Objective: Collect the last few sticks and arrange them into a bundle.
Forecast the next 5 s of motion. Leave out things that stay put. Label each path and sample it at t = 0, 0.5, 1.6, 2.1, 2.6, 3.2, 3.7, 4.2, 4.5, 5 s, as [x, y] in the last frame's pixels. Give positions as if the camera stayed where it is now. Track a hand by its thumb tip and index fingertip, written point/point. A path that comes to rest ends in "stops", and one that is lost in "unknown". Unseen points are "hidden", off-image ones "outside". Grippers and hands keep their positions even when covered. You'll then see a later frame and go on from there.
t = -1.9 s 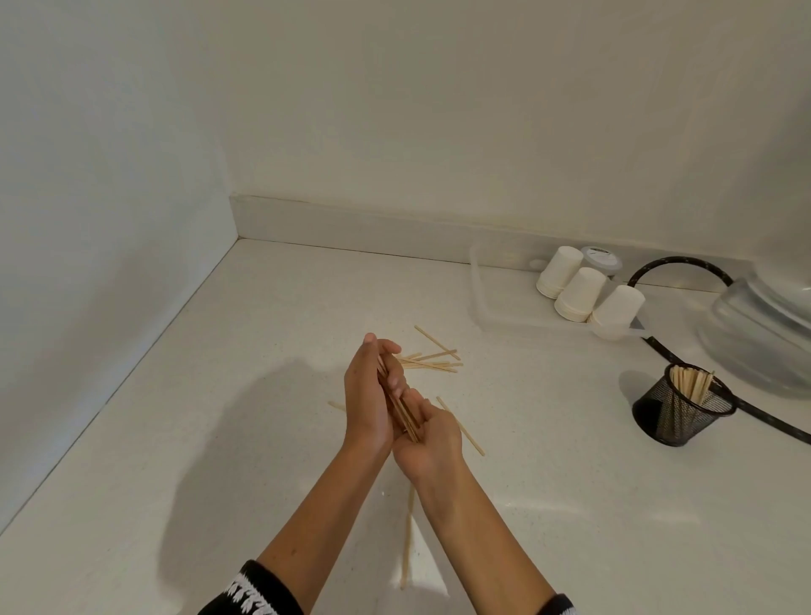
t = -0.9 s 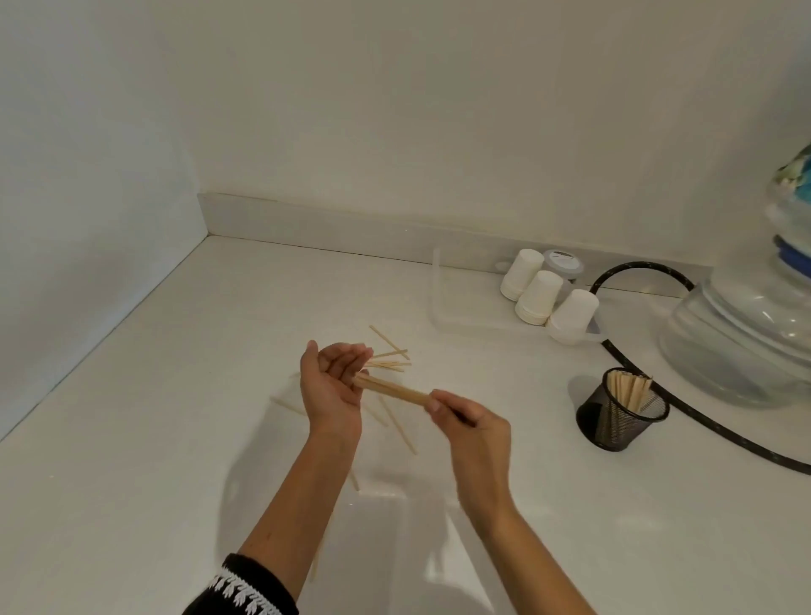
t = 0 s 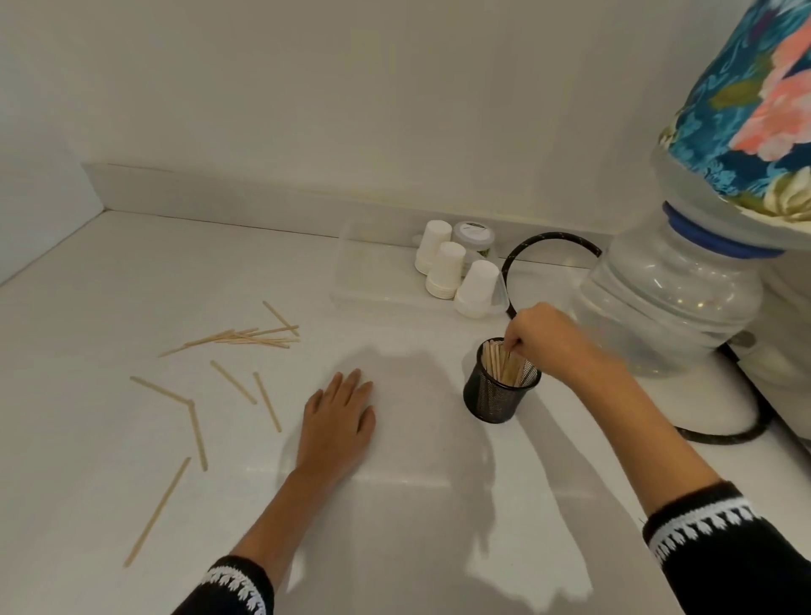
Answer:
bundle of wooden sticks: [245, 340] [245, 340] [245, 340] [245, 340] [245, 340] [214, 425] [217, 421] [220, 417] [209, 418] [134, 398]
left hand: [367, 407]/[367, 381] [365, 407]/[368, 381] [157, 445]/[165, 449] [152, 438]/[154, 438] [147, 428]/[154, 426] [174, 385]/[185, 375] [183, 379]/[192, 368] [180, 387]/[192, 382] [175, 398]/[191, 393] [91, 373]/[104, 366]
right hand: [515, 345]/[507, 342] [521, 317]/[504, 312] [187, 436]/[244, 397] [219, 423]/[210, 418] [232, 415]/[229, 407] [171, 441]/[158, 445] [180, 434]/[169, 436] [190, 403]/[175, 404] [171, 395]/[178, 396] [140, 401]/[150, 418]

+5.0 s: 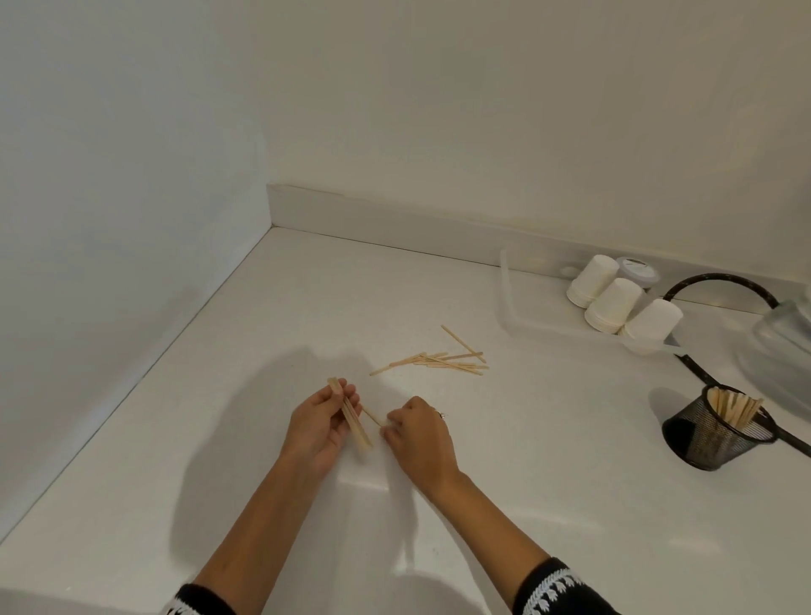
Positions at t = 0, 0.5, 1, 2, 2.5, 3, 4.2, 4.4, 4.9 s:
bundle of wooden sticks: [351, 413] [351, 413] [364, 398] [362, 405] [391, 405] [355, 386] [365, 417] [379, 420] [447, 420]
left hand: [342, 390]/[351, 384] [344, 381]/[355, 378] [362, 376]/[373, 364] [361, 373]/[377, 367] [380, 359]/[392, 362] [359, 367]/[361, 355] [356, 376]/[374, 379] [371, 375]/[390, 382] [452, 370]/[458, 385]
right hand: [389, 421]/[394, 438] [406, 418]/[407, 432] [414, 368]/[412, 371] [475, 381]/[465, 385] [403, 426]/[400, 419] [422, 442]/[417, 434] [439, 379]/[424, 363] [448, 393]/[443, 376] [496, 409]/[486, 415]

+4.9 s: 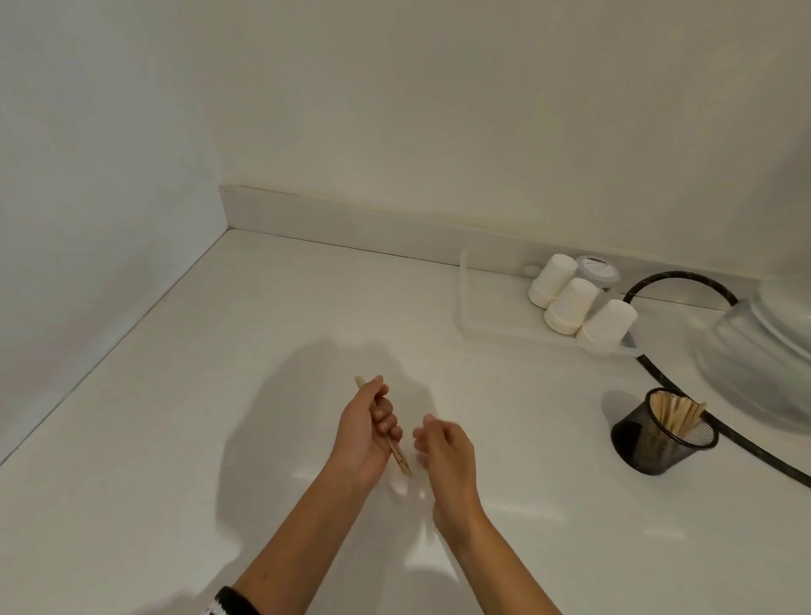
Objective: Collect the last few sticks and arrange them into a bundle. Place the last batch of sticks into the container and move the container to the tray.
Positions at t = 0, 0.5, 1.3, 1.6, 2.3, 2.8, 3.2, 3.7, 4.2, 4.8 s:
bundle of wooden sticks: [385, 430] [477, 431] [525, 428] [565, 428] [703, 382] [674, 421] hidden hidden hidden hidden
black mesh container: [660, 432] [660, 432] [660, 432] [660, 432] [660, 432] [660, 432] [660, 432] [656, 418] [594, 422] [546, 422]
left hand: [385, 380]/[389, 396] [498, 395]/[499, 425] [531, 401]/[549, 424] [542, 399]/[532, 380] [507, 414]/[491, 395] [486, 426]/[475, 401] [486, 424]/[475, 399] [486, 424]/[477, 400] [485, 423]/[476, 402] [467, 428]/[472, 401]
right hand: [428, 419]/[420, 426] [488, 445]/[459, 430] [556, 460]/[544, 448] [606, 446]/[607, 433] [739, 364]/[724, 353] [686, 414]/[662, 412] [696, 380]/[703, 344] [644, 427]/[720, 382] [583, 436]/[643, 368] [524, 437]/[582, 381]

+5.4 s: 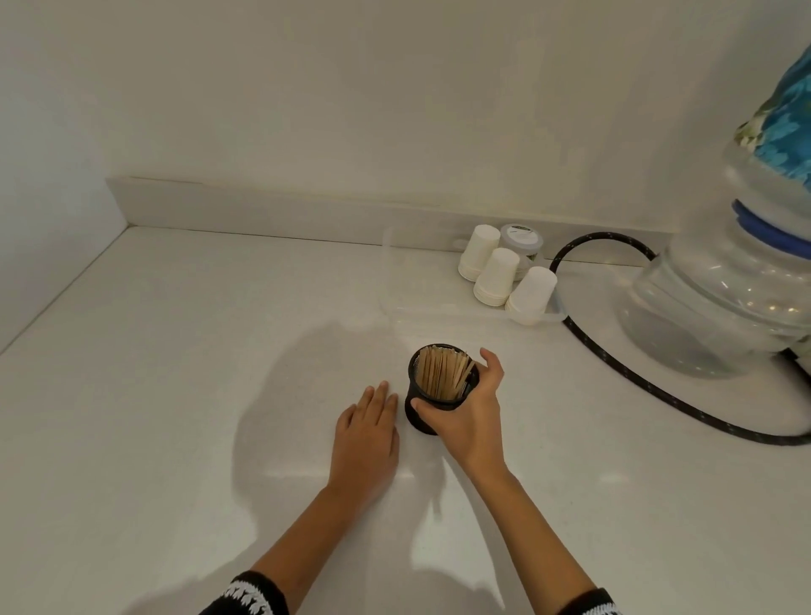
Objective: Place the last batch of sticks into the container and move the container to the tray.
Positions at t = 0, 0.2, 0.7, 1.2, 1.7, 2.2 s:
black mesh container: [440, 388] [439, 382] [438, 382] [438, 382] [435, 372] [440, 238]
left hand: [391, 422]/[393, 390] [391, 422]/[392, 388] [390, 431]/[391, 399] [388, 419]/[391, 387] [339, 348]/[332, 329] [346, 304]/[341, 286]
right hand: [409, 403]/[472, 345] [408, 395]/[472, 343] [409, 391]/[473, 333] [412, 406]/[481, 332] [402, 390]/[475, 336] [413, 249]/[468, 207]

